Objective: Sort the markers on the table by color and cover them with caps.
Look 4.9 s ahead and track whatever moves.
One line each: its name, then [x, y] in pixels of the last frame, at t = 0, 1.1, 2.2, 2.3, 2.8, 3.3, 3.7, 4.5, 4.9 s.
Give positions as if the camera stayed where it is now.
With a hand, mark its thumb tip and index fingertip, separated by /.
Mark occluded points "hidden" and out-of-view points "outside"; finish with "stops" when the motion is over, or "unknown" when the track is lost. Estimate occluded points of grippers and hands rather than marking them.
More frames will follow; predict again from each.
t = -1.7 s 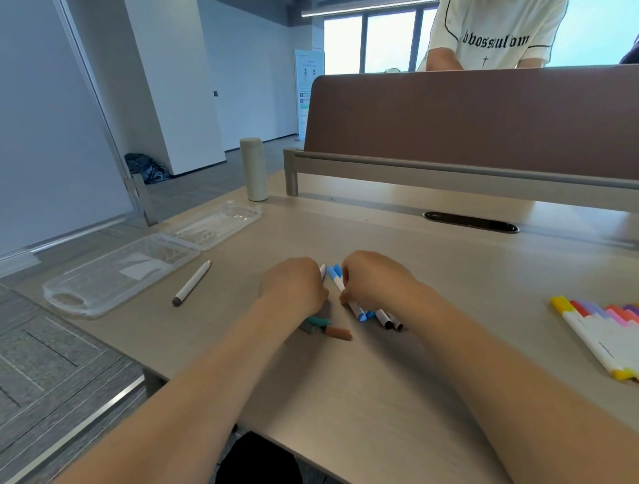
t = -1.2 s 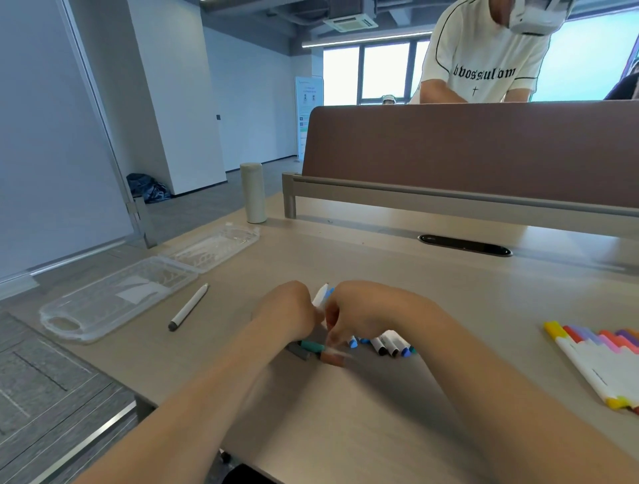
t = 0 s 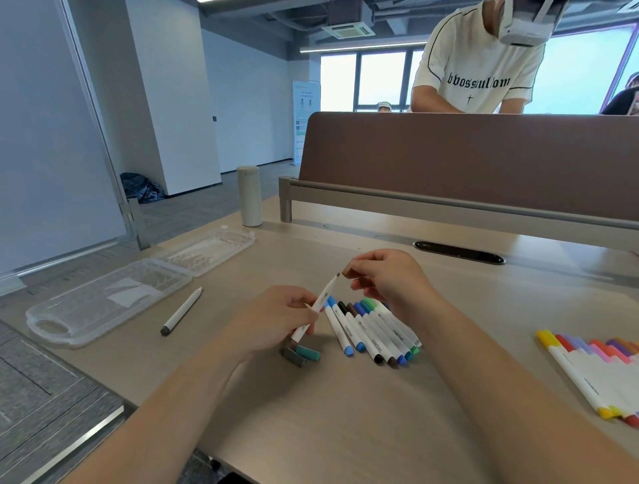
white marker with brown end: [316, 308] [316, 305] [319, 312] [320, 317] [329, 331] stops
brown marker cap: [346, 272] [347, 270] [314, 282] [314, 294] [315, 304] stops
white marker with teal end: hidden hidden hidden hidden [295, 312] [289, 302] [301, 300] [307, 315] [299, 316]
teal marker cap: [309, 353] [309, 353] [309, 353] [309, 353] [309, 353] [303, 350] [342, 274] [336, 288] [326, 288]
left hand: [316, 311]/[327, 307] [318, 306]/[327, 301] [322, 311]/[317, 319] [324, 313]/[319, 322] [302, 307]/[284, 309] [287, 306]/[277, 319] [293, 307]/[298, 314] [300, 318]/[303, 321] [292, 320]/[296, 324]
right hand: [352, 265]/[349, 267] [349, 262]/[349, 268] [343, 277]/[333, 275] [342, 276]/[332, 279] [309, 310]/[313, 316] [307, 351]/[316, 346] [349, 274]/[346, 279] [342, 276]/[335, 279] [336, 277]/[328, 280]

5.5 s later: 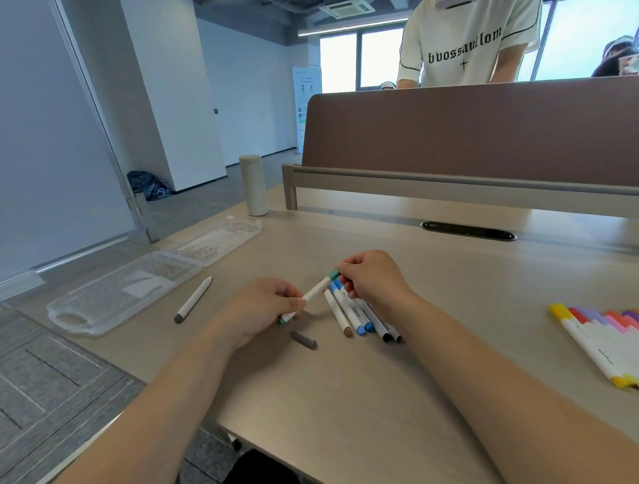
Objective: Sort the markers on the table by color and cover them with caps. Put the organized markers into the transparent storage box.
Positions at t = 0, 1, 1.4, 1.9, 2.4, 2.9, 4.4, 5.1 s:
white marker with teal end: [308, 297] [324, 303] stops
teal marker cap: [334, 274] [314, 282] stops
white marker with gray end: [194, 299] [194, 299] [195, 297] [196, 295] [213, 298] [257, 302] [283, 311] [319, 303]
gray marker cap: [304, 339] [304, 339] [304, 339] [304, 339] [304, 339] [298, 339] [294, 275] [309, 279]
left hand: [303, 303]/[305, 304] [310, 281]/[306, 295] [221, 282]/[222, 287] [199, 300]/[180, 303] [214, 306]/[210, 316] [258, 306]/[263, 310] [284, 312]/[286, 319] [294, 288]/[288, 273]
right hand: [343, 265]/[338, 271] [334, 270]/[326, 278] [262, 277]/[260, 290] [220, 281]/[219, 293] [243, 295]/[246, 299] [298, 344]/[309, 332] [304, 273]/[290, 263] [319, 274]/[301, 272]

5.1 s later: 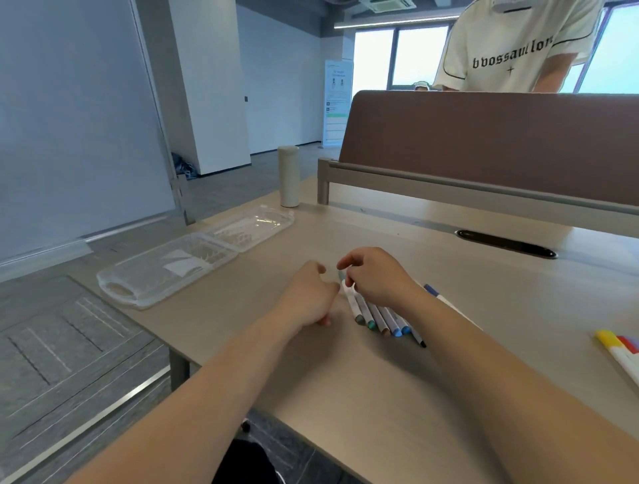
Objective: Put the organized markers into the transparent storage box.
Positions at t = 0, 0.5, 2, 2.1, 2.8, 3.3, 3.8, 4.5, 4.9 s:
transparent storage box: [212, 245] [212, 245] [334, 228] [381, 240] outside outside outside outside outside
left hand: [330, 282]/[323, 267] [208, 253]/[209, 256] [283, 248]/[268, 254] [322, 260]/[307, 263] outside outside outside outside outside/[629, 375]
right hand: [356, 272]/[337, 268] [254, 258]/[243, 258] [359, 246]/[359, 249] [409, 260]/[407, 264] outside outside outside outside outside

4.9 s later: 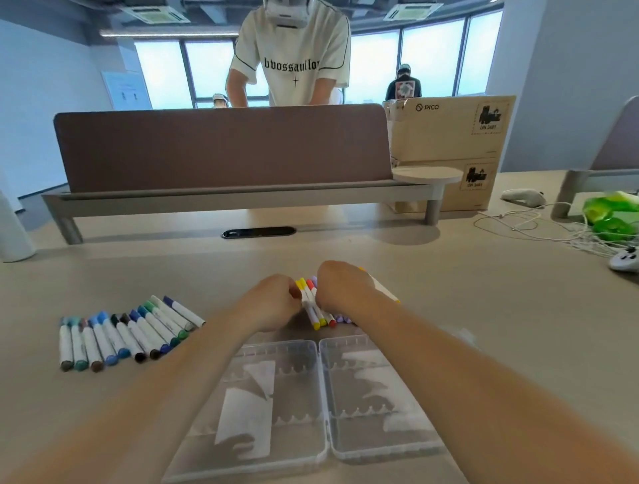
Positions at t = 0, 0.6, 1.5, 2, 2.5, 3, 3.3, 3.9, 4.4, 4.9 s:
white marker with red cap: [321, 302] [321, 301] [470, 371] [465, 376] [466, 379] [471, 385] [467, 379] stops
white marker with orange-red cap: hidden hidden [354, 297] [354, 297] [354, 297] [354, 297] [354, 297] [354, 297] [352, 298] [427, 333]
left hand: [299, 300]/[298, 309] [296, 302]/[297, 311] [460, 366]/[458, 350] [480, 388]/[456, 352] [500, 394]/[459, 381] [505, 399]/[456, 389] [388, 311]/[383, 332] [333, 286]/[333, 303] [335, 287]/[337, 302] [403, 325]/[407, 305]
right hand: [326, 290]/[329, 296] [323, 292]/[325, 299] [477, 365]/[499, 385] [468, 359]/[497, 382] [468, 365]/[490, 381] [469, 368]/[485, 380] [426, 317]/[444, 331] [353, 288]/[356, 291] [355, 293]/[360, 301] [433, 334]/[448, 346]

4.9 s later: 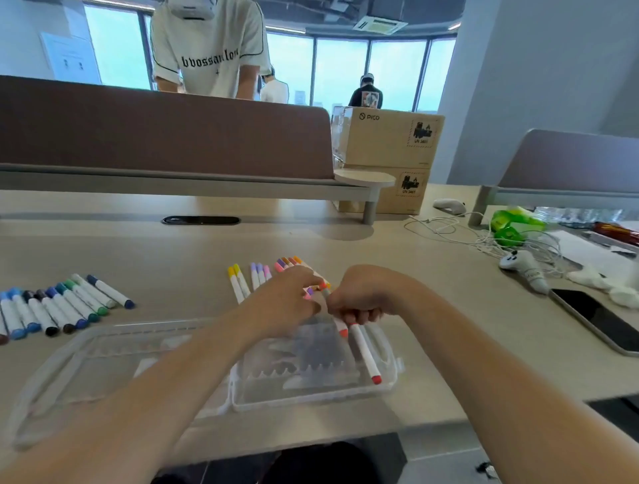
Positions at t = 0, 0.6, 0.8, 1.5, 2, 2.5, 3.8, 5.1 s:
white marker with orange-red cap: [334, 310] [360, 349] [361, 350] stops
white marker with dusky red cap: hidden [307, 276] [307, 276] [307, 276] [307, 276] [303, 272] [350, 343] [348, 360]
left hand: [317, 304]/[324, 288] [359, 346]/[344, 350] [377, 363]/[355, 352] [331, 301]/[323, 299] [294, 257]/[292, 266] [287, 258]/[289, 265] [321, 326]/[340, 321] [323, 311]/[312, 312]
right hand: [340, 312]/[349, 321] [359, 337]/[378, 349] [361, 341]/[377, 349] [346, 301]/[360, 311] [313, 261]/[315, 263] [314, 264]/[314, 265] [351, 329]/[362, 337] [334, 316]/[351, 327]

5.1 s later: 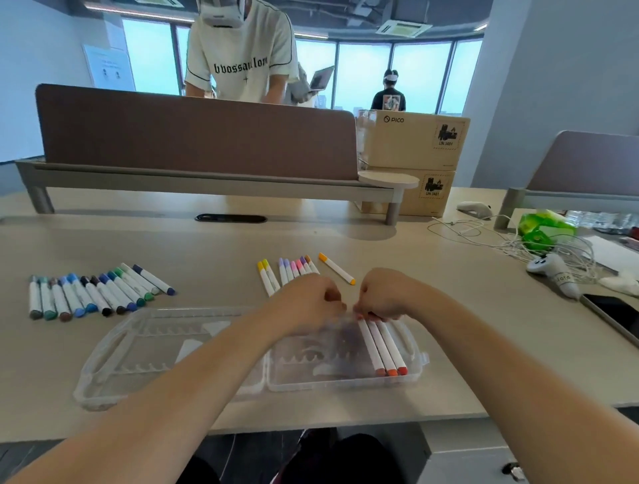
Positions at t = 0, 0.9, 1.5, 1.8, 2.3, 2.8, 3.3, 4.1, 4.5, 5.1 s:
white marker with bright pink cap: [303, 271] [299, 278] [355, 315] [362, 347] [360, 343] [362, 351] stops
white marker with light pink cap: [296, 272] [296, 272] [296, 272] [296, 272] [296, 272] [296, 272] [290, 279] [348, 337] [355, 346] [352, 349]
left hand: [347, 302]/[336, 304] [277, 256]/[280, 268] [334, 304]/[342, 286] [351, 328]/[354, 329] [370, 353]/[362, 342] [295, 273]/[297, 288] [267, 250]/[269, 267] [329, 316]/[336, 319] [360, 349]/[343, 350] [355, 326]/[345, 322]
right hand: [358, 308]/[374, 318] [304, 269]/[305, 275] [360, 309]/[366, 320] [362, 321]/[385, 341] [363, 332]/[384, 341] [323, 292]/[337, 298] [300, 284]/[298, 295] [353, 335]/[363, 353] [352, 334]/[373, 344] [354, 325]/[369, 333]

